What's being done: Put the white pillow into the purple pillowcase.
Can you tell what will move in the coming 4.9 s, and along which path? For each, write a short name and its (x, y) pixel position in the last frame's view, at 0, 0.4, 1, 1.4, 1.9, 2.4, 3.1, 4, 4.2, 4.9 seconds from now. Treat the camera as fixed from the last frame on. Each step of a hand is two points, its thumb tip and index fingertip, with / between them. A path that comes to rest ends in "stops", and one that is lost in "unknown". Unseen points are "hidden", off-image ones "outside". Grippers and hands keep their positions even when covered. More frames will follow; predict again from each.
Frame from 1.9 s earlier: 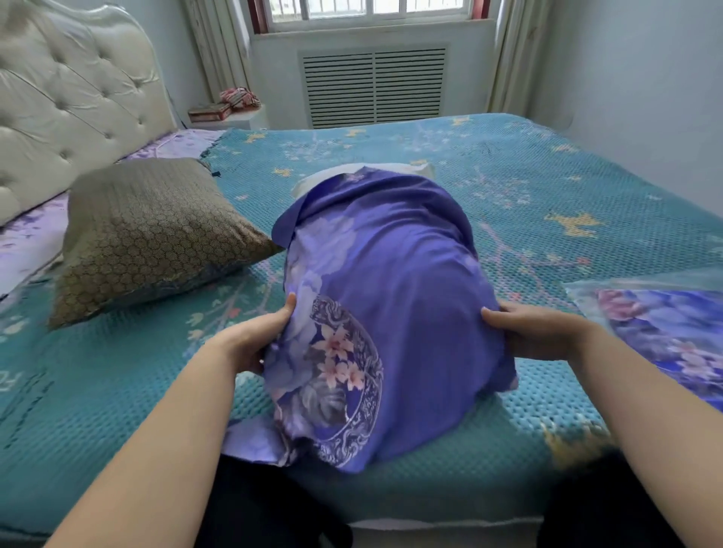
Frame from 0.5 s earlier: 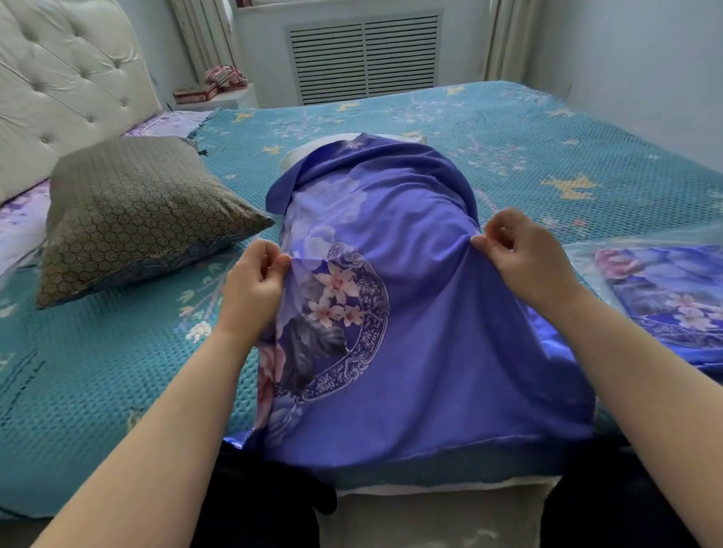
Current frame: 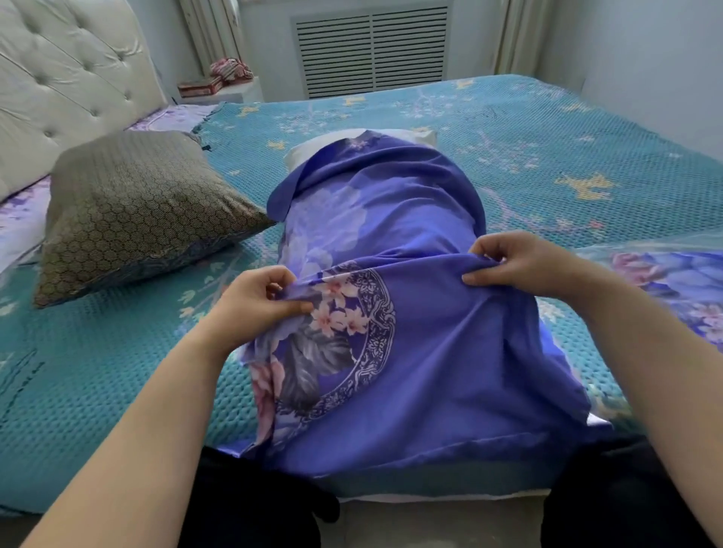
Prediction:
white pillow: (328, 140) (330, 140) (341, 140) (333, 143) (339, 139) (340, 145) (348, 149) (339, 150) (326, 148) (363, 155)
purple floral pillowcase: (395, 299) (386, 287) (379, 281) (382, 286) (383, 279) (383, 287) (382, 281) (386, 283) (390, 275) (382, 309)
left hand: (314, 304)/(296, 300) (307, 250)/(317, 268) (305, 248)/(309, 258) (279, 304)/(268, 319) (281, 294)/(296, 288) (292, 268)/(283, 299) (322, 241)/(331, 270) (393, 285)/(359, 257) (368, 251)/(342, 226) (322, 258)/(305, 263)
right hand: (458, 286)/(469, 276) (433, 223)/(442, 244) (442, 228)/(449, 236) (465, 282)/(474, 286) (486, 257)/(470, 257) (468, 287)/(475, 298) (416, 242)/(426, 254) (440, 255)/(443, 286) (424, 222)/(411, 241) (362, 237)/(352, 231)

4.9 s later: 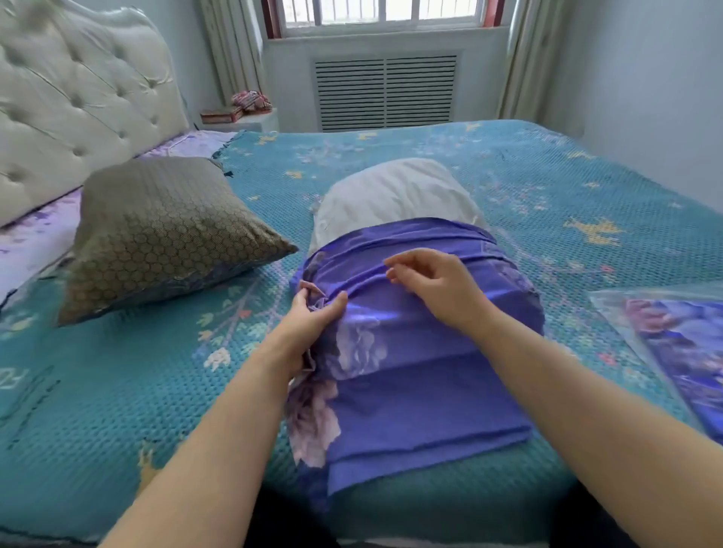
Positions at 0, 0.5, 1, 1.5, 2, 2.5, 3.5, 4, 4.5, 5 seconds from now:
white pillow: (395, 198) (413, 205) (413, 207) (412, 206) (411, 204) (409, 203) (407, 216) (410, 219) (410, 215) (413, 229)
purple floral pillowcase: (407, 345) (423, 344) (422, 346) (422, 342) (411, 333) (412, 315) (416, 329) (420, 332) (426, 324) (528, 306)
left hand: (351, 292)/(330, 294) (386, 344)/(347, 330) (359, 351)/(335, 342) (370, 357)/(359, 357) (349, 344)/(327, 342) (349, 290)/(339, 305) (322, 290)/(325, 306) (346, 305)/(332, 324) (352, 306)/(349, 321) (452, 303)/(433, 291)
right hand: (392, 274)/(383, 268) (486, 344)/(504, 277) (498, 333)/(515, 332) (503, 329)/(499, 324) (486, 344)/(495, 328) (468, 266)/(469, 281) (472, 283)/(486, 294) (479, 284)/(515, 279) (458, 326)/(501, 343) (527, 338)/(543, 391)

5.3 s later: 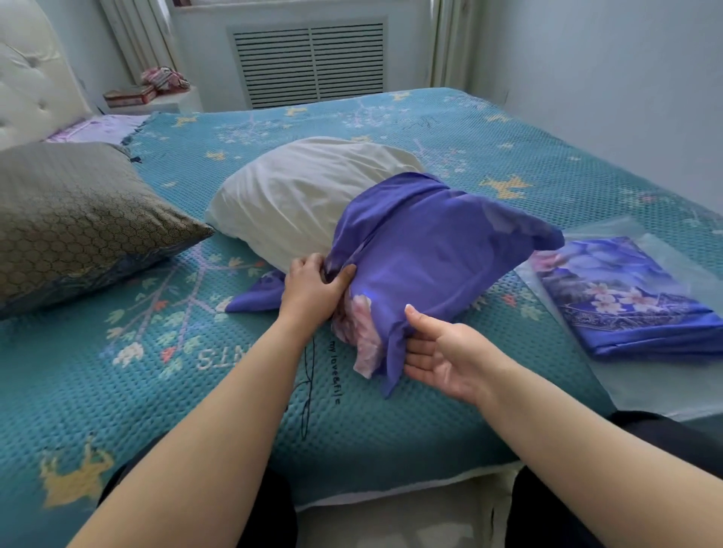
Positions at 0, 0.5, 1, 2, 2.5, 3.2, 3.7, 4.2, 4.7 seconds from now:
white pillow: (311, 198) (313, 198) (307, 151) (280, 211) (268, 207) (259, 170) (209, 239) (251, 193) (258, 198)
purple floral pillowcase: (429, 260) (441, 254) (376, 233) (416, 301) (411, 304) (413, 301) (405, 262) (428, 277) (413, 284)
left hand: (353, 267)/(331, 271) (352, 266)/(350, 288) (205, 186)/(212, 205) (360, 228)/(356, 225) (343, 240)/(346, 230) (385, 164)/(379, 169) (215, 130)/(211, 141) (307, 193)/(300, 195) (307, 225)/(298, 248)
right hand: (400, 310)/(390, 328) (421, 292)/(394, 294) (504, 232)/(490, 255) (483, 232)/(471, 254) (444, 197)/(443, 215) (497, 181)/(488, 188) (566, 170)/(559, 198) (515, 207)/(525, 211) (501, 252)/(514, 267)

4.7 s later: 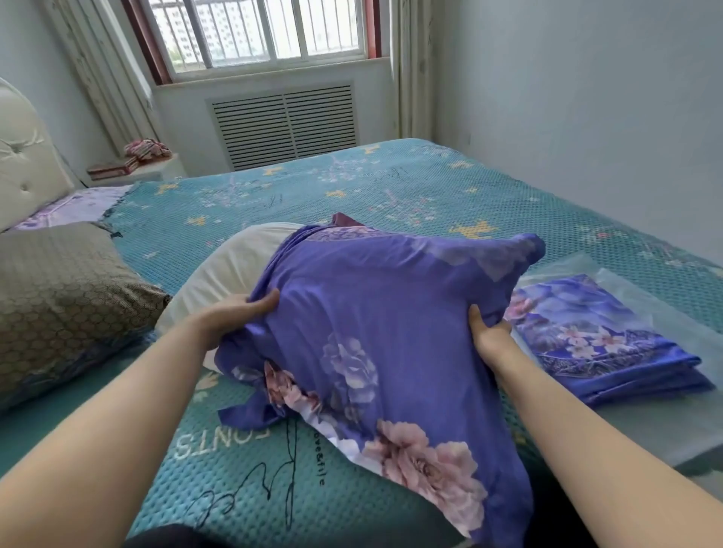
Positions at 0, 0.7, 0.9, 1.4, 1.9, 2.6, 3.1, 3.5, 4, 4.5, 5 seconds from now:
white pillow: (232, 277) (207, 289) (191, 268) (75, 318) (104, 374) (44, 372) (50, 389) (66, 369) (48, 356) (81, 326) outside
purple floral pillowcase: (390, 345) (371, 340) (375, 328) (334, 316) (339, 343) (313, 336) (317, 364) (331, 364) (295, 369) (289, 394) (278, 398)
left hand: (281, 298)/(275, 319) (239, 345)/(243, 334) (255, 283)/(254, 274) (169, 321)/(178, 329) (223, 395)/(230, 407) (88, 396)/(112, 399) (201, 323)/(165, 328) (245, 289)/(217, 285) (144, 323)/(139, 332) (48, 357)/(50, 366) (177, 325)/(158, 304)
right hand: (470, 306)/(486, 316) (409, 374)/(431, 352) (429, 379)/(455, 360) (444, 311)/(454, 317) (458, 330)/(449, 363) (460, 309)/(460, 336) (384, 320)/(407, 290) (305, 350)/(309, 315) (278, 315)/(276, 298) (220, 328)/(269, 295) (188, 347)/(226, 311)

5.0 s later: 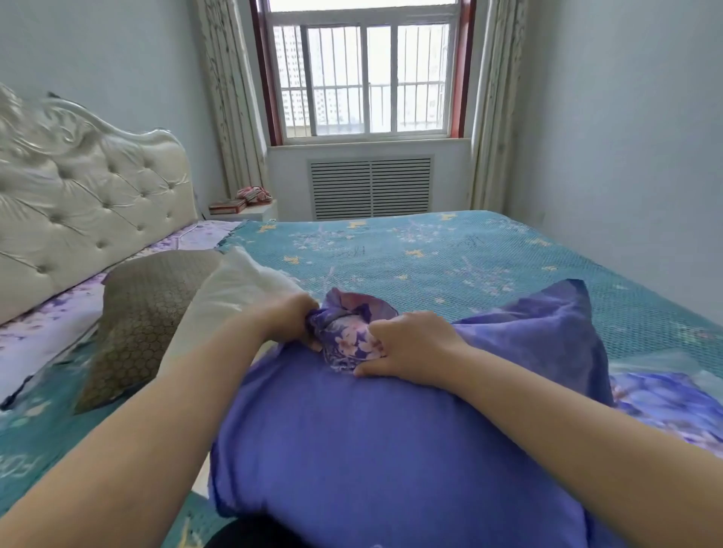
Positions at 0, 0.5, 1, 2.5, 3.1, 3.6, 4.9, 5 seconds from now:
white pillow: (226, 299) (205, 287) (223, 409) (256, 410) (247, 412) (224, 410) (256, 506) (249, 506)
purple floral pillowcase: (401, 424) (443, 288) (433, 420) (463, 422) (451, 410) (442, 414) (394, 416) (395, 417)
left hand: (320, 347)/(311, 328) (293, 325)/(281, 325) (354, 358)/(321, 366) (371, 392)/(359, 373) (333, 395)/(323, 383) (343, 354)/(333, 346) (314, 338)/(279, 351) (310, 343)/(279, 357)
right hand: (351, 366)/(379, 344) (377, 333)/(377, 330) (429, 381)/(431, 368) (568, 393)/(579, 406) (536, 393)/(554, 407) (549, 395)/(549, 402) (448, 334)/(455, 317) (426, 327)/(431, 316)

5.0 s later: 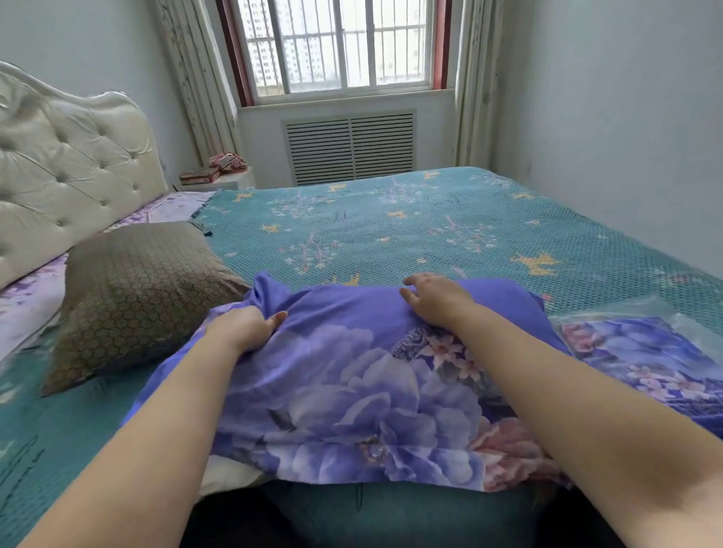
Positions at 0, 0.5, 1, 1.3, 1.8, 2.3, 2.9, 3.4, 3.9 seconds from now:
white pillow: (226, 475) (209, 497) (182, 495) (180, 512) (390, 455) (356, 373) (400, 402) (412, 420) (365, 386)
purple floral pillowcase: (373, 379) (375, 382) (373, 389) (377, 391) (354, 271) (367, 295) (362, 308) (371, 297) (386, 298)
left hand: (281, 311)/(251, 327) (269, 281)/(235, 300) (211, 311)/(194, 340) (235, 353)/(223, 361) (253, 327)/(261, 331) (312, 350)/(292, 318) (364, 388)/(347, 382) (366, 407)/(356, 404) (280, 370)/(289, 358)
right hand: (400, 287)/(406, 276) (388, 334)/(408, 315) (386, 314)/(407, 288) (385, 374)/(385, 351) (369, 205)/(361, 192) (417, 369)/(405, 329) (440, 384)/(452, 366) (483, 406)/(489, 403) (445, 374)/(441, 365)

